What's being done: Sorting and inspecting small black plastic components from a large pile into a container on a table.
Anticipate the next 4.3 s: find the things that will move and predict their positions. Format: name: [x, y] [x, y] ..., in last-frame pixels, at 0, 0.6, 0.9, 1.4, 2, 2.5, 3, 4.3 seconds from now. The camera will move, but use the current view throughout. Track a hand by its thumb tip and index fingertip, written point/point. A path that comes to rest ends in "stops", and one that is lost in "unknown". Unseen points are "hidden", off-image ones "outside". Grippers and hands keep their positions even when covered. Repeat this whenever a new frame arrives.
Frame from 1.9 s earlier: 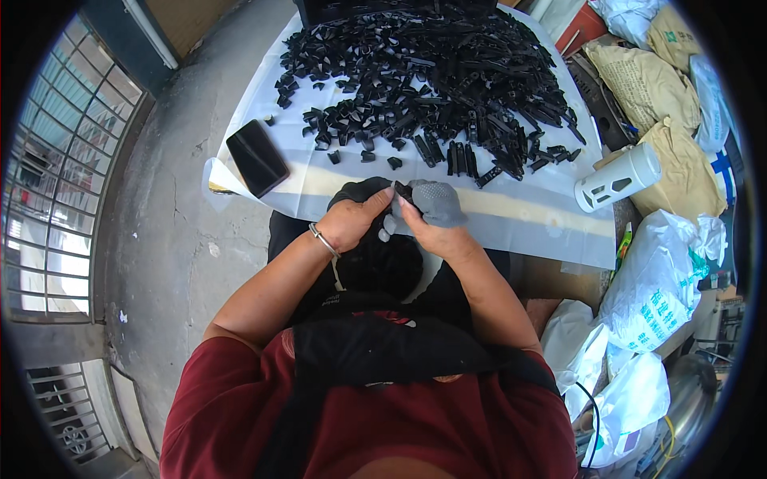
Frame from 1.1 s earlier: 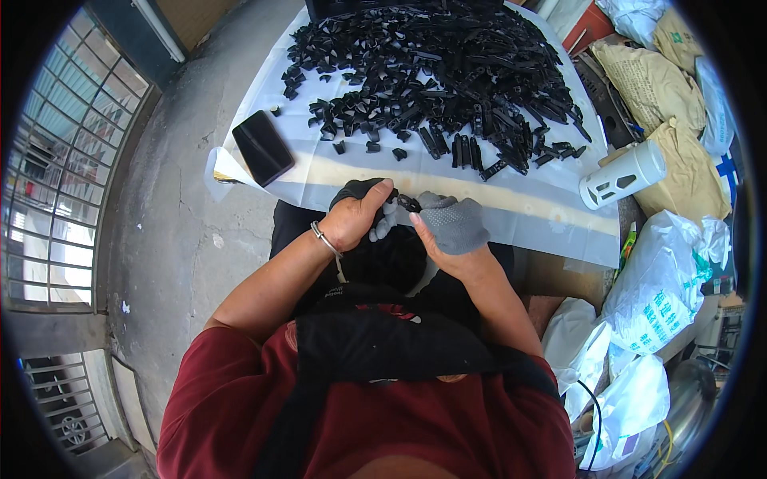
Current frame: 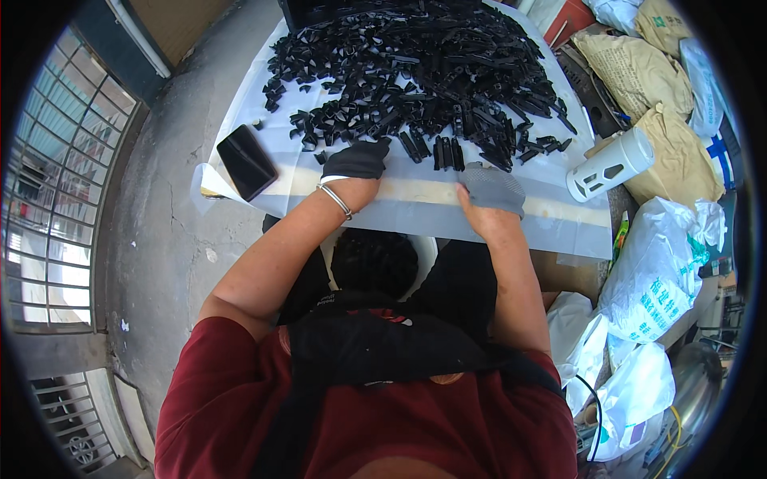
long black plastic piece: [442, 185] [391, 210] [398, 200] [391, 213] hidden hidden hidden hidden
small black plastic clip: [382, 180] [383, 208] [381, 199] [384, 205] hidden hidden hidden hidden
long black plastic piece: [458, 154] [458, 154] [458, 154] [458, 154] [458, 154] [427, 178] [385, 209] hidden
small black plastic clip: [354, 155] [354, 155] [354, 155] [354, 155] [354, 155] [364, 176] [377, 204] hidden
left hand: [380, 163]/[382, 148] [389, 205]/[394, 207] [374, 188]/[378, 210] [382, 193]/[382, 208] [350, 163]/[342, 165] [351, 162]/[355, 150] [382, 212]/[379, 213] [382, 209]/[376, 219]
right hand: [466, 184]/[472, 173] [392, 222]/[395, 206] [400, 217]/[405, 204] [399, 226]/[403, 217] [429, 192]/[436, 189] [457, 173]/[459, 163] [386, 221]/[391, 205] [381, 240]/[384, 226]

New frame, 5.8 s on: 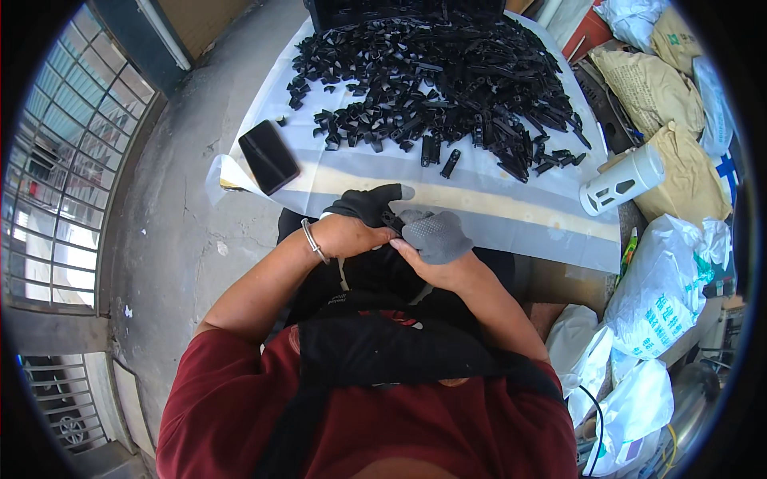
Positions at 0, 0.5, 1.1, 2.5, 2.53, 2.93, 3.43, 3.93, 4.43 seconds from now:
long black plastic piece: [394, 223] [411, 201] [410, 220] hidden hidden hidden hidden hidden hidden
long black plastic piece: [451, 163] [451, 163] [451, 163] hidden hidden [414, 202] [406, 217] [409, 223] hidden
small black plastic clip: hidden hidden hidden [361, 174] [364, 177] [376, 188] [393, 205] [395, 212] hidden
left hand: [392, 226]/[407, 192] [389, 193]/[398, 210] [397, 203]/[393, 218] [359, 176]/[356, 162] [361, 179]/[358, 165] [395, 219]/[398, 207] [391, 198]/[403, 211] [390, 195]/[385, 209] [397, 208]/[389, 222]
right hand: [397, 243]/[402, 229] [408, 216]/[416, 203] [415, 234]/[422, 225] [467, 142]/[476, 136] [468, 142]/[477, 136] [425, 211]/[429, 197] [404, 227]/[413, 212] [415, 234]/[419, 224] [400, 240]/[406, 233]

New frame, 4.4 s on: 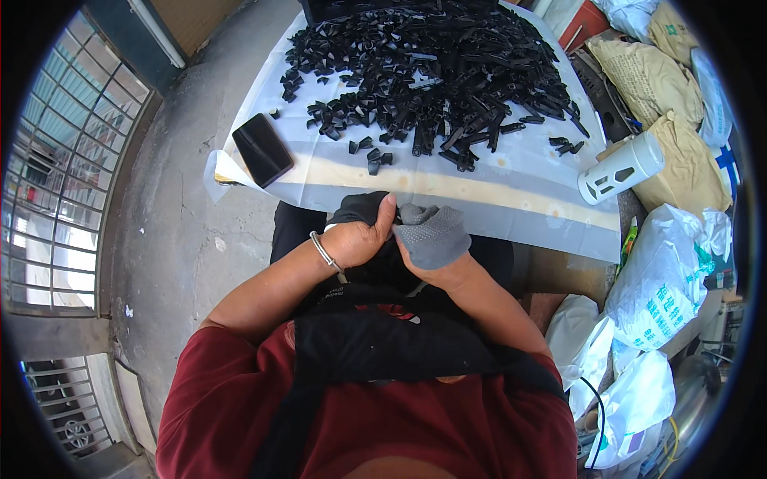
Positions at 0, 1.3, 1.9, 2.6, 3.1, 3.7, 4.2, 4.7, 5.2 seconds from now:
long black plastic piece: hidden [391, 232] [401, 215] hidden hidden hidden hidden hidden hidden
small black plastic clip: hidden [382, 232] [391, 206] hidden hidden hidden hidden hidden hidden
long black plastic piece: [453, 158] [453, 158] [453, 158] [453, 158] [435, 174] [414, 194] [398, 205] [402, 210] hidden
small black plastic clip: hidden [373, 157] [373, 157] [373, 157] [386, 179] [402, 206] [390, 196] [392, 202] hidden
long black plastic piece: hidden [466, 154] [466, 154] [466, 154] [466, 154] [466, 154] [466, 154] [466, 154] [448, 167]
left hand: [392, 199]/[385, 214] [384, 233]/[390, 211] [385, 195]/[385, 207] [383, 212]/[378, 224] [373, 164]/[373, 152] [388, 215]/[391, 200] [383, 186]/[396, 202] [386, 191]/[389, 204] [377, 183]/[364, 180]
right hand: [396, 232]/[402, 224] [395, 242]/[392, 218] [408, 227]/[416, 215] [384, 241]/[387, 230] [440, 161]/[451, 161] [409, 206]/[414, 193] [397, 220]/[403, 199] [411, 221]/[414, 206] [442, 178]/[454, 175]

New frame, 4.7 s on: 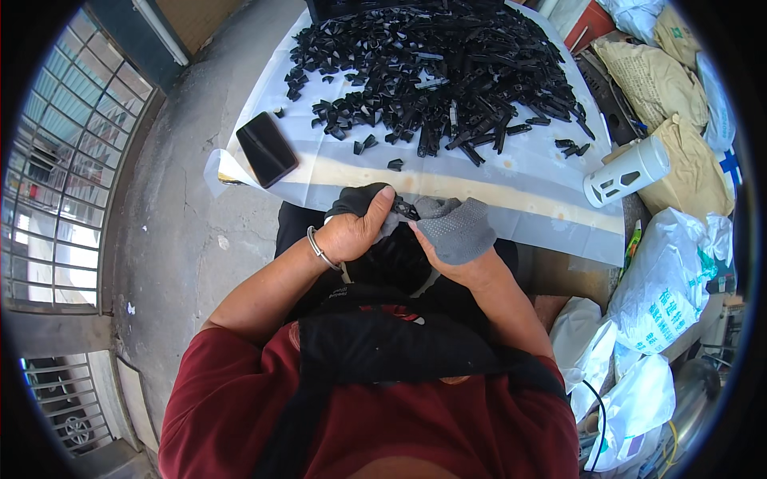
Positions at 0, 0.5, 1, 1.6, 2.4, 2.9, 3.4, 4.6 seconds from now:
long black plastic piece: [472, 154] [454, 168] [435, 181] [410, 202] hidden hidden hidden hidden
small black plastic clip: [395, 164] [395, 164] [399, 197] [390, 202] hidden hidden hidden hidden
long black plastic piece: hidden hidden [461, 154] [461, 154] [443, 170] [432, 181] [400, 211] [408, 214]
small black plastic clip: [358, 147] [358, 147] [358, 147] [358, 147] [364, 165] [367, 176] [386, 206] [395, 207]
left hand: [391, 191]/[394, 204] [381, 182]/[368, 180] [393, 192]/[385, 179] [390, 189]/[394, 203] [360, 146]/[353, 138] [362, 167]/[358, 156] [391, 207]/[386, 188] [393, 189]/[388, 213]
right hand: [416, 221]/[418, 207] [447, 178]/[458, 176] [443, 193]/[446, 183] [410, 221]/[417, 205] [449, 165]/[459, 159] [435, 193]/[438, 176] [394, 221]/[398, 201] [414, 229]/[419, 214]

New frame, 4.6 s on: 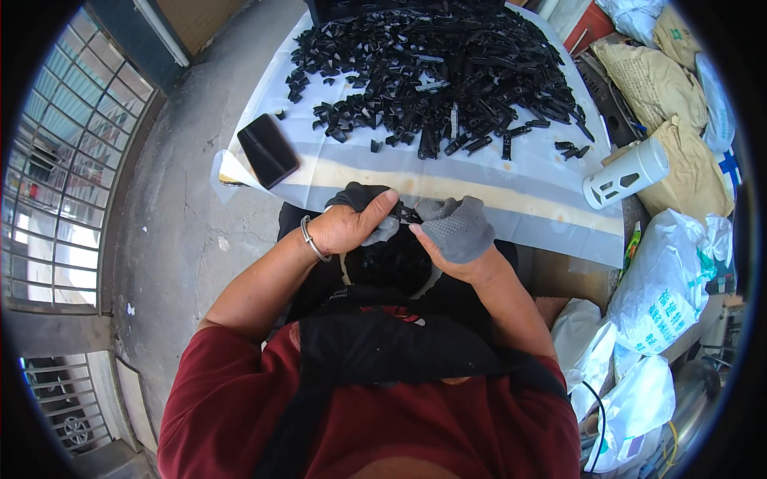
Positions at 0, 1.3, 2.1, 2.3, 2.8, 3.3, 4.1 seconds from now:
long black plastic piece: hidden [443, 157] [411, 199] [407, 206] [386, 216] hidden hidden
small black plastic clip: [376, 146] [381, 166] [391, 195] [395, 200] hidden hidden hidden
left hand: [394, 191]/[389, 214] [377, 163]/[378, 152] [388, 181]/[394, 203] [393, 182]/[393, 208] [389, 184]/[368, 184] [385, 143]/[388, 135] [398, 162]/[391, 153]
right hand: [415, 230]/[420, 216] [443, 167]/[441, 151] [417, 217]/[422, 210] [418, 220]/[423, 213] [409, 207]/[414, 194] [427, 167]/[434, 162] [413, 188]/[421, 176]

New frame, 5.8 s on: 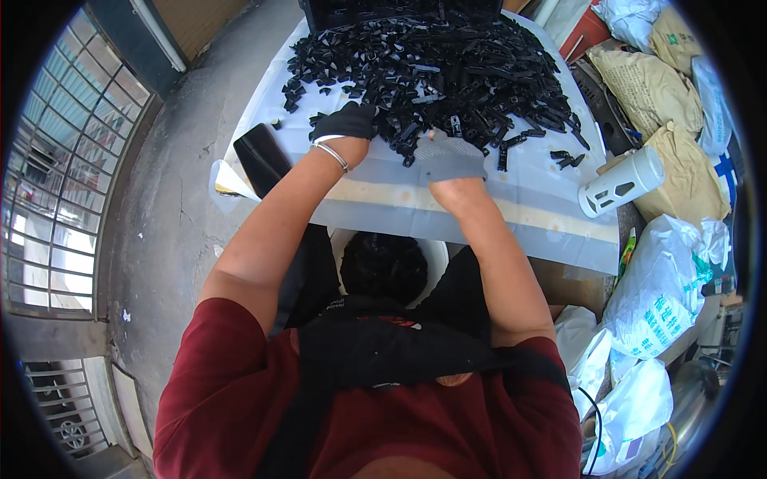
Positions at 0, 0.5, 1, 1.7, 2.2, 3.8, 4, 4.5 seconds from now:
left hand: [368, 124]/[372, 114] [359, 146]/[361, 137] [374, 178]/[367, 165] [398, 207]/[397, 214] [389, 198]/[386, 216] [380, 231]/[390, 219] [385, 234]/[392, 224] [381, 201]/[389, 214]
right hand: [430, 156]/[425, 142] [456, 160]/[457, 148] [463, 142]/[470, 133] [401, 224]/[412, 208] [416, 233]/[420, 222] [401, 226]/[407, 219] [399, 228]/[406, 219] [404, 237]/[413, 226]

